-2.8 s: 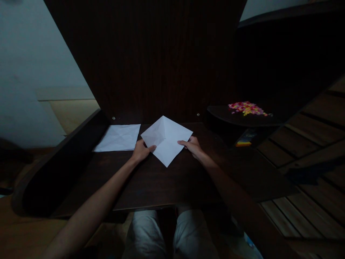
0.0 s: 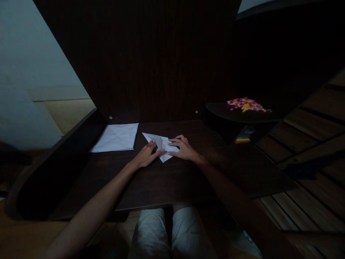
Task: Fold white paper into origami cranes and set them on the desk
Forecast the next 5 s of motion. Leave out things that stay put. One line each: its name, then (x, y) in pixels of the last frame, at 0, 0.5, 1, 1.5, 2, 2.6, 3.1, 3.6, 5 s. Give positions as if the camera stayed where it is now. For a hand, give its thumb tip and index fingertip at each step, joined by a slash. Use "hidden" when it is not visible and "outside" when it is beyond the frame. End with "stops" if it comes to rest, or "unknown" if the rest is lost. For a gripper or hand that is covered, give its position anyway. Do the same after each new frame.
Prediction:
left hand: (163, 150)/(163, 148) (164, 155)/(163, 144) (168, 161)/(173, 150) (168, 159)/(171, 151) (159, 153)/(163, 154) (162, 154)/(160, 155) (162, 155)/(161, 154) (163, 155)/(165, 151) (165, 161)/(169, 153)
right hand: (168, 154)/(167, 146) (168, 154)/(167, 137) (173, 153)/(166, 139) (171, 146)/(167, 140) (171, 144)/(166, 142) (170, 150)/(165, 143) (170, 151)/(164, 141) (170, 151)/(163, 143) (168, 151)/(167, 137)

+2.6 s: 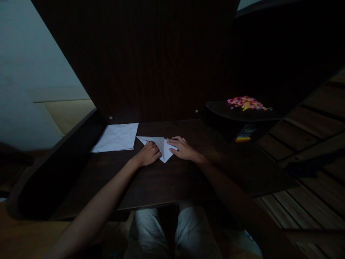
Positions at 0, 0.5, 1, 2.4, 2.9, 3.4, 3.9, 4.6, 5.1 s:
left hand: (162, 153)/(161, 154) (162, 154)/(161, 153) (164, 155)/(165, 150) (166, 160)/(169, 152) (164, 160)/(168, 152) (165, 160)/(168, 153) (158, 152)/(156, 157) (164, 156)/(166, 146) (166, 159)/(164, 143)

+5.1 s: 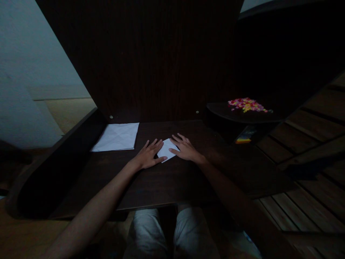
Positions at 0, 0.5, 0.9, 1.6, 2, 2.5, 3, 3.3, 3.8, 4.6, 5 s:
left hand: (166, 159)/(164, 143) (163, 159)/(163, 144) (160, 154)/(160, 144) (157, 150)/(161, 141) (156, 150)/(161, 147) (156, 150)/(161, 148) (157, 149)/(161, 147) (161, 151)/(161, 140) (166, 158)/(164, 151) (161, 152)/(161, 145) (162, 153)/(164, 146)
right hand: (170, 150)/(169, 140) (175, 147)/(170, 142) (174, 153)/(169, 141) (171, 154)/(169, 141) (172, 150)/(168, 141) (170, 152)/(168, 142) (170, 156)/(166, 147) (169, 157)/(166, 148) (169, 157)/(166, 146) (175, 147)/(169, 145) (172, 146)/(170, 146)

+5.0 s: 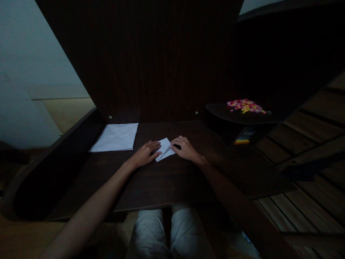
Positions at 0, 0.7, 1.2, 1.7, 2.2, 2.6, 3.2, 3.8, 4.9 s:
left hand: (161, 154)/(163, 147) (165, 160)/(165, 150) (157, 155)/(166, 150) (157, 153)/(165, 152) (162, 155)/(165, 151) (162, 153)/(166, 148) (162, 154)/(165, 151) (160, 151)/(158, 149) (159, 151)/(156, 147)
right hand: (171, 147)/(169, 147) (170, 148)/(171, 147) (175, 142)/(176, 140) (170, 149)/(168, 145) (168, 150)/(167, 142) (167, 151)/(167, 145) stops

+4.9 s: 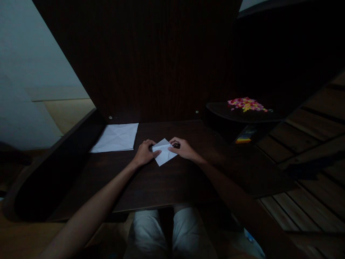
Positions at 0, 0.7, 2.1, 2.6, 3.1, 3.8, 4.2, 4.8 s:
white origami paper sheet: (164, 151) (160, 138) (165, 147) (165, 146) (168, 147) (167, 149) (166, 150) (163, 149)
left hand: (160, 151)/(157, 147) (155, 140)/(154, 138) (162, 153)/(165, 146) (162, 154)/(161, 142) (160, 157)/(163, 151) (161, 151)/(163, 144) (160, 150)/(163, 148) (156, 149)/(161, 148)
right hand: (169, 148)/(168, 145) (171, 144)/(172, 135) (171, 148)/(169, 143) (171, 147)/(169, 147) (171, 147)/(169, 144) (168, 153)/(164, 147) (167, 156)/(162, 147) (167, 158)/(162, 154)

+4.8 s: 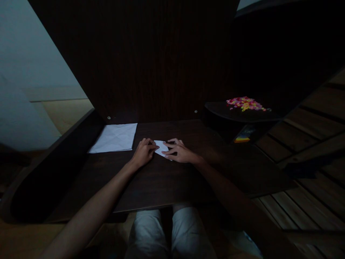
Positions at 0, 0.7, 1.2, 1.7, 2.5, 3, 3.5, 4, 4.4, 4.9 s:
white origami paper sheet: (162, 149) (165, 151) (164, 154) (164, 155) (164, 157) (164, 156) (164, 154) (163, 149) (159, 141) (167, 145)
left hand: (155, 149)/(160, 148) (162, 154)/(163, 149) (162, 153)/(163, 152) (161, 151)/(162, 146) (161, 155)/(164, 151) (160, 154)/(164, 149) (160, 152)/(160, 148) (165, 153)/(161, 139) (156, 145)/(157, 140) (167, 156)/(170, 147)
right hand: (166, 158)/(161, 154) (167, 146)/(163, 141) (168, 151)/(167, 145) (168, 151)/(166, 145) (168, 155)/(166, 155) (170, 153)/(165, 152) (168, 148)/(168, 149) (169, 143)/(171, 143) (167, 143)/(168, 148) (167, 146)/(166, 140)

